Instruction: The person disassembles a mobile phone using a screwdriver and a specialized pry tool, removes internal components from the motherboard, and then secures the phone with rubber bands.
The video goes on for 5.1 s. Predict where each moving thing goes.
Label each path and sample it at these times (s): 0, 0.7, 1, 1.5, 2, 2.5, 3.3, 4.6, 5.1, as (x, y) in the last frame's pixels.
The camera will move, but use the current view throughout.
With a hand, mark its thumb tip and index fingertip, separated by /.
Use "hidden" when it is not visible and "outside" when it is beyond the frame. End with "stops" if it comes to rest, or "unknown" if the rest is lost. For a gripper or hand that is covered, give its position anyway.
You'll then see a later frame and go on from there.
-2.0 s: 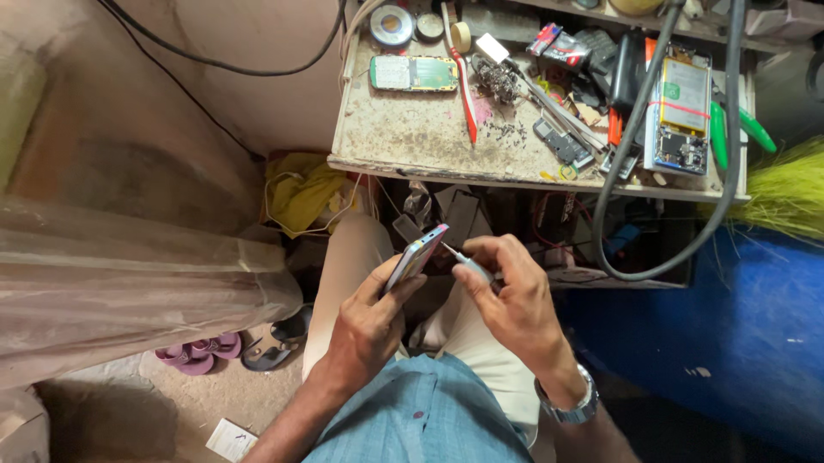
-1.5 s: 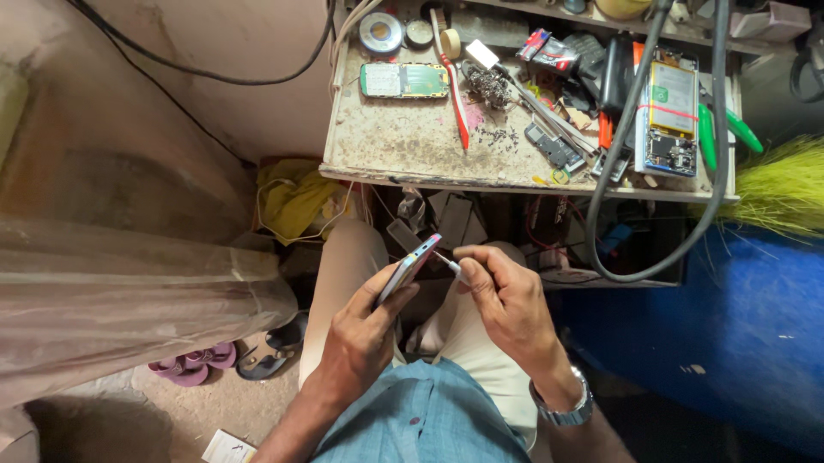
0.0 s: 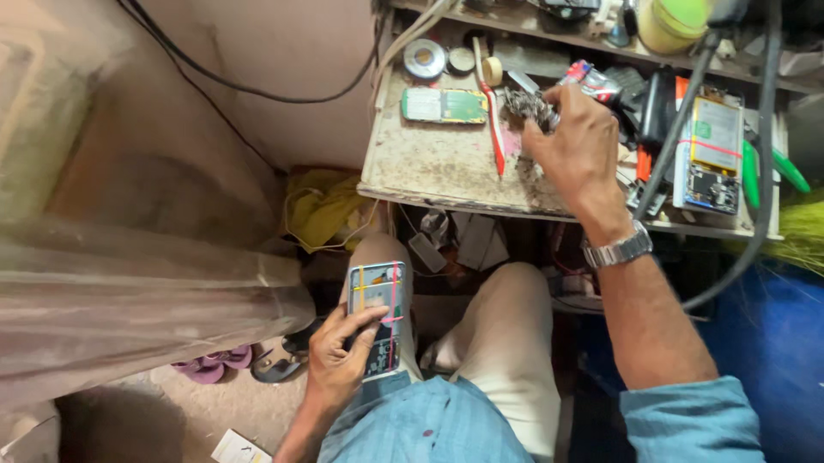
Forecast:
silver precision screwdriver: (551, 117) (597, 157) (577, 178) (570, 126) (559, 161) (560, 167) (561, 179) (580, 158) (596, 142)
magnet covered in tiny screws: (525, 105) (556, 147) (537, 165) (534, 111) (529, 143) (500, 156) (524, 160) (528, 128) (528, 128)
right hand: (528, 123)/(550, 98) (561, 163)/(574, 146) (540, 181)/(561, 164) (535, 130)/(560, 115) (527, 159)/(554, 151) (504, 174)/(525, 156) (528, 173)/(549, 160) (551, 145)/(567, 138) (597, 155)/(611, 126)

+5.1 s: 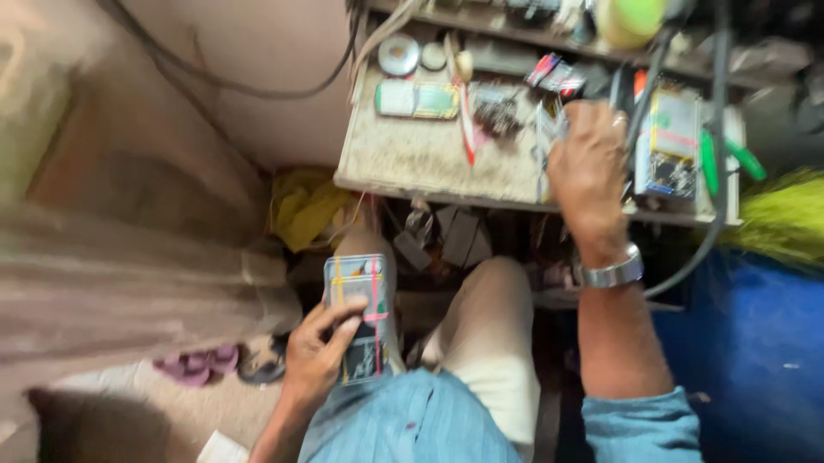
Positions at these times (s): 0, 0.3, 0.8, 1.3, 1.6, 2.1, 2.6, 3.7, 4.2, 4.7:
blue smartphone with rubber bands: (359, 315) (395, 322) (414, 314) (434, 311) (432, 313) (435, 308) (436, 311) (443, 337) (421, 353) (426, 356)
silver precision screwdriver: (559, 121) (541, 148) stops
left hand: (357, 322)/(363, 306) (390, 326)/(380, 276) (385, 335)/(397, 311) (381, 335)/(409, 309) (387, 344)/(405, 310) (369, 309)/(377, 283) (369, 323)/(374, 294) (386, 343)/(389, 319) (388, 358)/(388, 331) (384, 348)/(390, 328)
right hand: (565, 138)/(576, 110) (456, 256)/(458, 228) (473, 291)/(460, 280) (502, 301)/(466, 272) (483, 300)/(463, 272) (487, 307)/(473, 280) (490, 312)/(480, 288) (431, 374)/(463, 302) (403, 379)/(422, 318) (404, 389)/(423, 319)

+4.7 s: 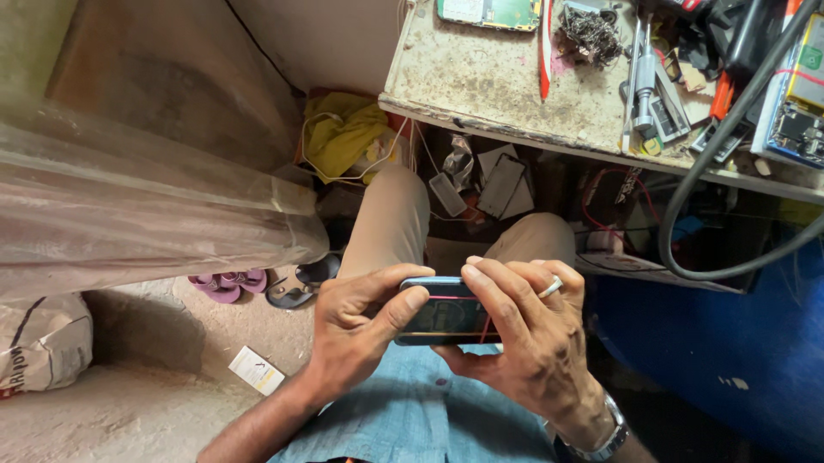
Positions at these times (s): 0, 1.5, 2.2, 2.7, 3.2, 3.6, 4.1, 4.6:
blue smartphone with rubber bands: (466, 310) (472, 318) (466, 314) (464, 309) (464, 309) (459, 306) (439, 299) (446, 299)
left hand: (421, 295)/(428, 275) (437, 333)/(441, 276) (421, 284)/(434, 249) (420, 291)/(433, 259) (417, 293)/(432, 262) (416, 295)/(426, 260) (438, 294)/(443, 271) (406, 289)/(417, 271)
right hand: (437, 341)/(471, 268) (477, 291)/(466, 276) (495, 260)/(480, 257) (496, 271)/(485, 259) (496, 279)/(486, 263) (491, 282)/(483, 264) (446, 301)/(458, 273) (456, 308)/(467, 282)

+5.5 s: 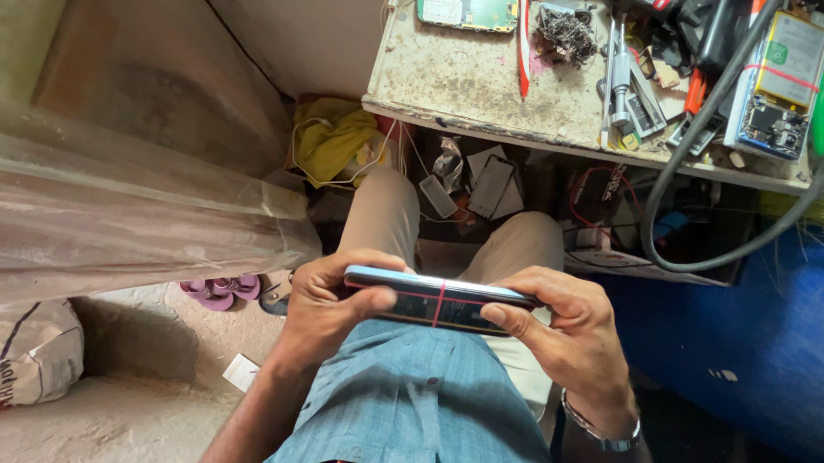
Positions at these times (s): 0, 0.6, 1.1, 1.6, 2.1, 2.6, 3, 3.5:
blue smartphone with rubber bands: (440, 300) (439, 309) (440, 250) (441, 253) (448, 236) (450, 256) (451, 272) (452, 282)
left hand: (387, 289)/(392, 266) (392, 282)/(398, 271) (379, 230)/(394, 231) (381, 232)/(393, 235) (399, 250)/(401, 237) (413, 263)/(422, 243) (425, 286)/(428, 257) (425, 297)/(428, 271)
right hand: (487, 313)/(487, 299) (491, 300)/(485, 293) (495, 264)/(493, 212) (499, 256)/(494, 212) (465, 265)/(450, 255) (456, 287)/(447, 269) (493, 251)/(490, 219) (491, 266)/(484, 250)

